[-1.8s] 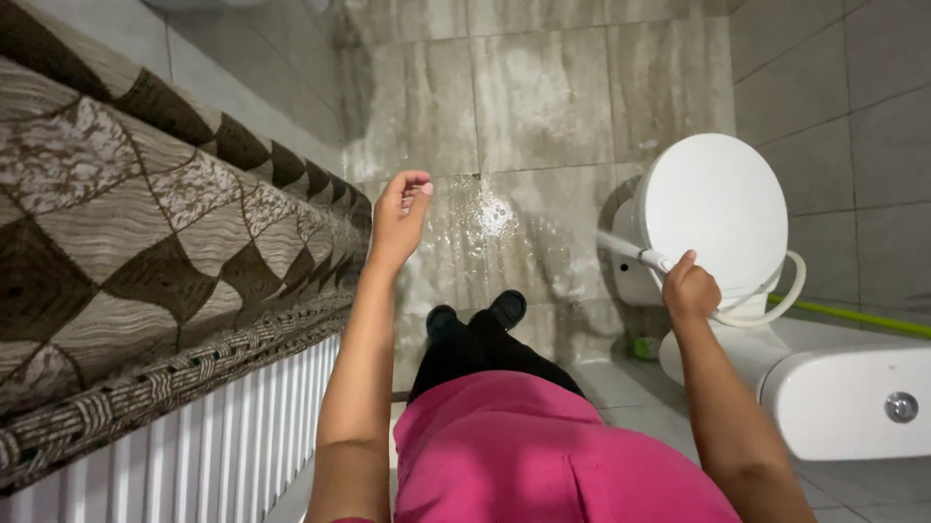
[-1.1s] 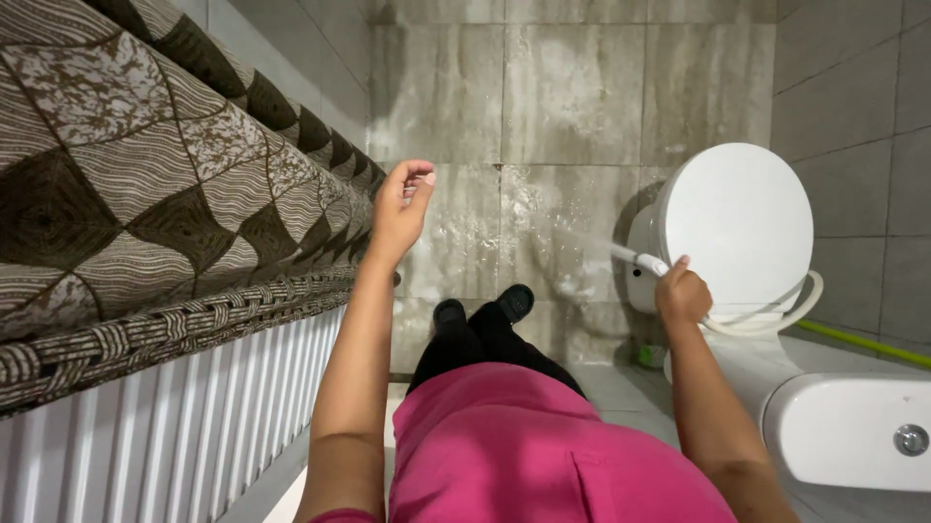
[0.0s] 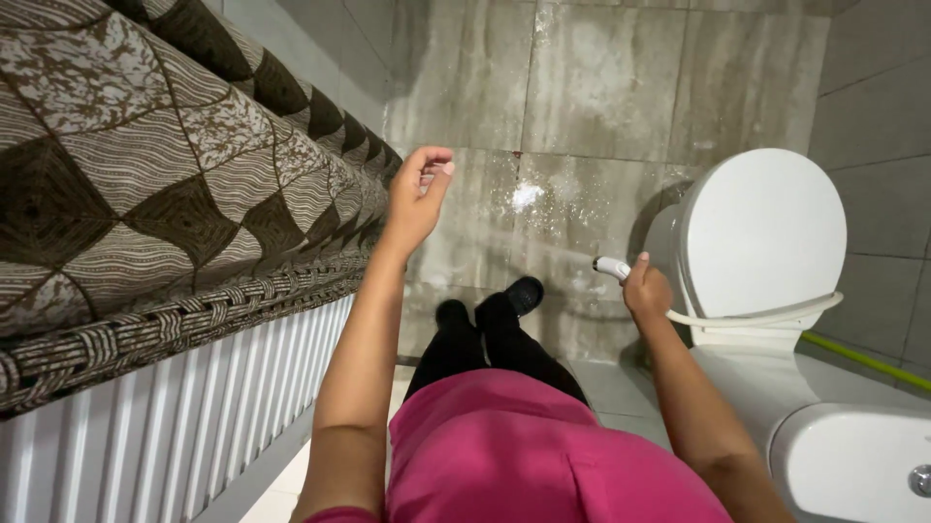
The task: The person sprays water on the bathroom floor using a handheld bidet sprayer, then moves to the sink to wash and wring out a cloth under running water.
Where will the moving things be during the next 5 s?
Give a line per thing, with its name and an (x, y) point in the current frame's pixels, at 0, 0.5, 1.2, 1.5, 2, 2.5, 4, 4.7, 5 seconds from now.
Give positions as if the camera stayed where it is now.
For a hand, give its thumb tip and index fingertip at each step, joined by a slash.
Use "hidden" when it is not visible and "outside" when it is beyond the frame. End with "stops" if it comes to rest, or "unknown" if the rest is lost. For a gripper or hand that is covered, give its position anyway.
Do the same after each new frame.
white handheld bidet sprayer: (615, 269) (634, 254) (629, 223) (641, 243) (685, 253) (683, 256) (753, 264) (756, 268) (777, 293)
left hand: (450, 168)/(449, 157) (431, 183)/(433, 173) (445, 162)/(447, 154) (447, 161)/(448, 152) (446, 157)/(447, 147) (453, 155)/(454, 145) (464, 145)/(465, 134) (479, 146)/(481, 135) (479, 145)/(480, 134)
right hand: (642, 255)/(622, 282) (671, 241)/(640, 267) (669, 212)/(631, 242) (680, 247)/(635, 264) (725, 263)/(673, 276) (727, 266)/(674, 271) (795, 291)/(742, 279) (799, 297)/(751, 278) (818, 324)/(770, 299)

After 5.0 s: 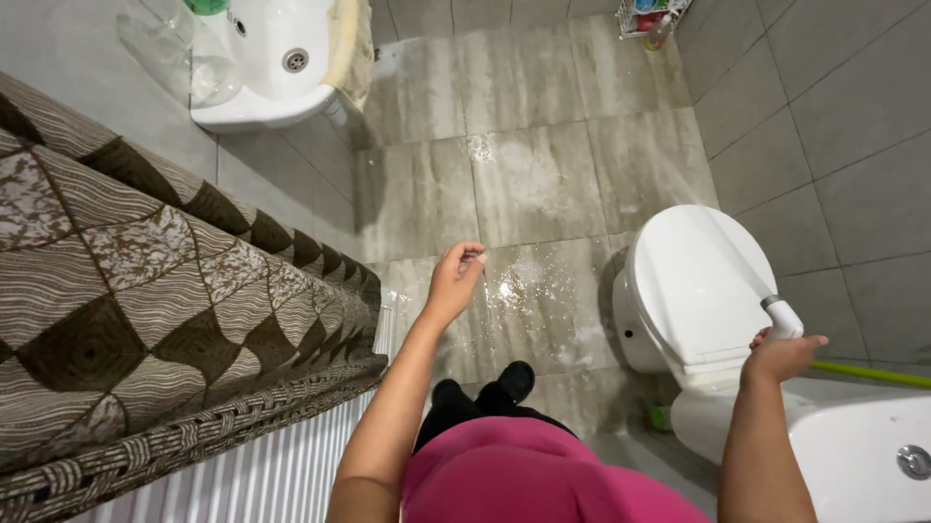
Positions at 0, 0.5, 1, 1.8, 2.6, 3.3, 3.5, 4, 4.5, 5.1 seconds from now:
white handheld bidet sprayer: (783, 317) (782, 301) (748, 274) (680, 291) (686, 292) (718, 306) (743, 307) (713, 284) (699, 281) (678, 297)
right hand: (832, 337)/(780, 324) (831, 318)/(776, 312) (799, 283)/(750, 285) (719, 284)/(682, 310) (727, 287)/(682, 307) (762, 313)/(715, 324) (790, 318)/(743, 319) (757, 291)/(713, 297) (744, 286)/(700, 294) (717, 290)/(681, 311)

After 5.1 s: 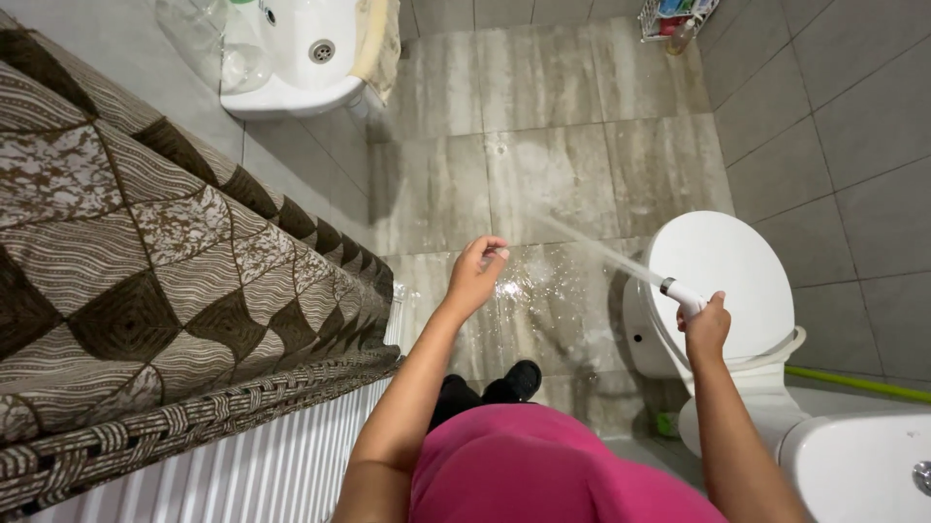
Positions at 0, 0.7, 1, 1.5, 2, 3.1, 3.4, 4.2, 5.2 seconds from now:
white handheld bidet sprayer: (684, 296) (703, 288) (700, 287) (696, 281) (697, 279) (693, 277) (691, 274) (695, 274) (702, 276)
right hand: (723, 290)/(686, 311) (745, 295)/(700, 303) (744, 293)/(700, 299) (739, 287)/(696, 294) (740, 284)/(697, 293) (735, 282)/(692, 291) (733, 278)/(690, 289) (738, 276)/(692, 290) (746, 279)/(702, 293)

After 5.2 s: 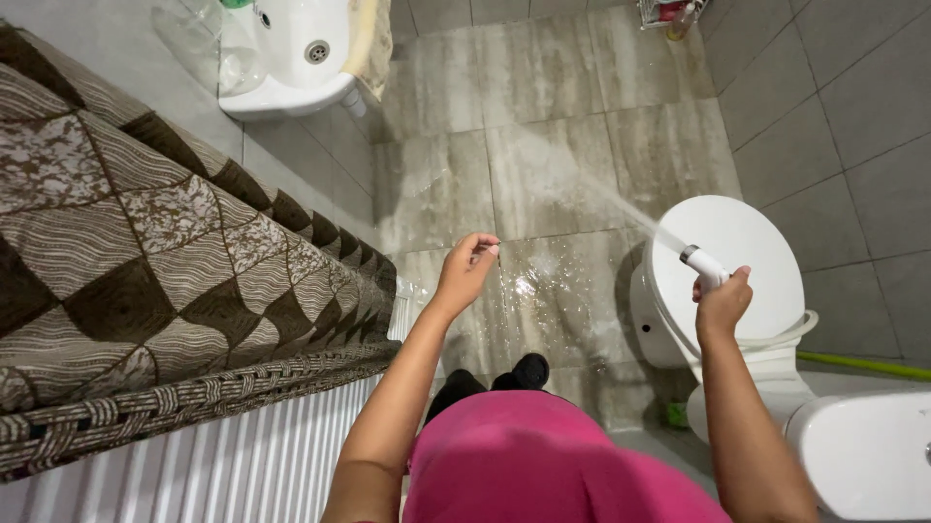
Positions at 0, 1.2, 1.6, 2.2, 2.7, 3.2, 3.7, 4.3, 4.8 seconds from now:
white handheld bidet sprayer: (704, 264) (698, 268) (694, 269) (694, 274) (689, 274) (663, 291) (656, 297) (694, 279) (693, 278)
right hand: (749, 266)/(705, 282) (742, 274)/(696, 286) (738, 271)/(695, 286) (736, 275)/(694, 288) (729, 274)/(689, 289) (700, 285)/(664, 308) (693, 289)/(660, 313) (733, 283)/(691, 295) (734, 282)/(695, 292)

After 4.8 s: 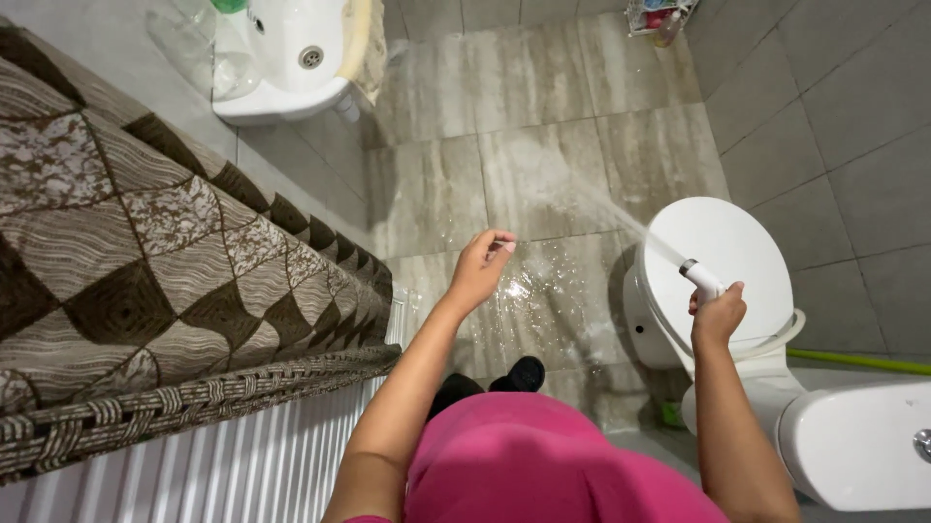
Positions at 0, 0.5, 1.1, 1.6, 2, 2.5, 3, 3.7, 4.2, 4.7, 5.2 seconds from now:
white handheld bidet sprayer: (701, 278) (674, 296) (704, 321) (775, 300) (805, 313) (815, 309) (781, 305) (716, 265) (711, 161) (899, 126) outside
left hand: (511, 246)/(511, 241) (525, 241)/(526, 234) (507, 249)/(508, 241) (510, 248)/(511, 240) (515, 250)/(515, 243) (521, 252)/(521, 245) (513, 250)/(514, 243) (518, 221)/(519, 215) (570, 146)/(571, 142) (598, 139)/(600, 139) (759, 132)/(759, 133)
right hand: (743, 281)/(703, 292) (709, 287)/(684, 307) (732, 305)/(727, 332) (805, 299)/(771, 314) (848, 319)/(798, 321) (848, 317)/(796, 315) (817, 300)/(769, 305) (754, 279)/(712, 294) (744, 216)/(703, 238) (786, 228)/(810, 221) outside

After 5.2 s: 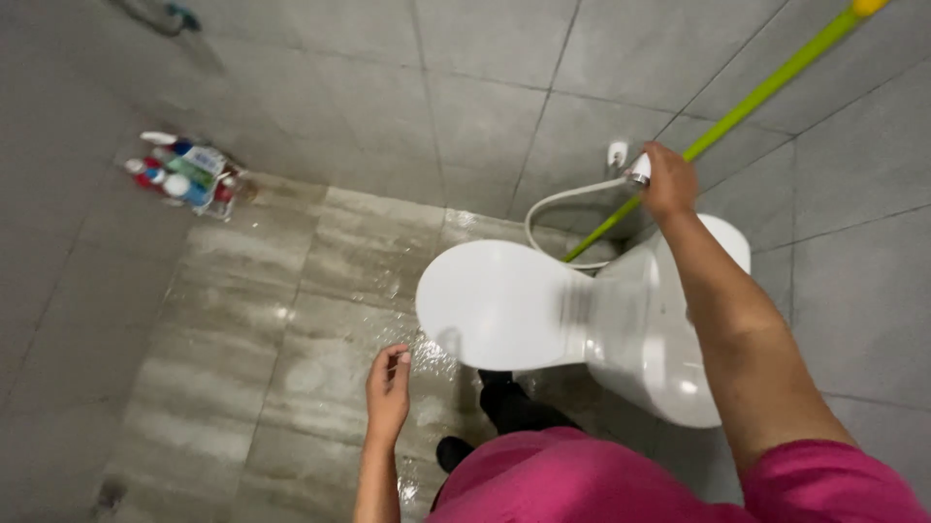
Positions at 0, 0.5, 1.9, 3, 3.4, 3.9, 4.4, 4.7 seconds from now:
white handheld bidet sprayer: (642, 169) (672, 117) (603, 239) hidden hidden hidden hidden hidden
pale yellow cloth: (0, 0) (0, 0) (0, 0) outside outside outside outside outside
left hand: (406, 357)/(406, 348) (458, 286)/(456, 282) (335, 435)/(328, 428) outside outside outside outside outside
right hand: (640, 179)/(641, 151) (673, 153)/(661, 135) (421, 353)/(414, 343) outside outside outside outside outside

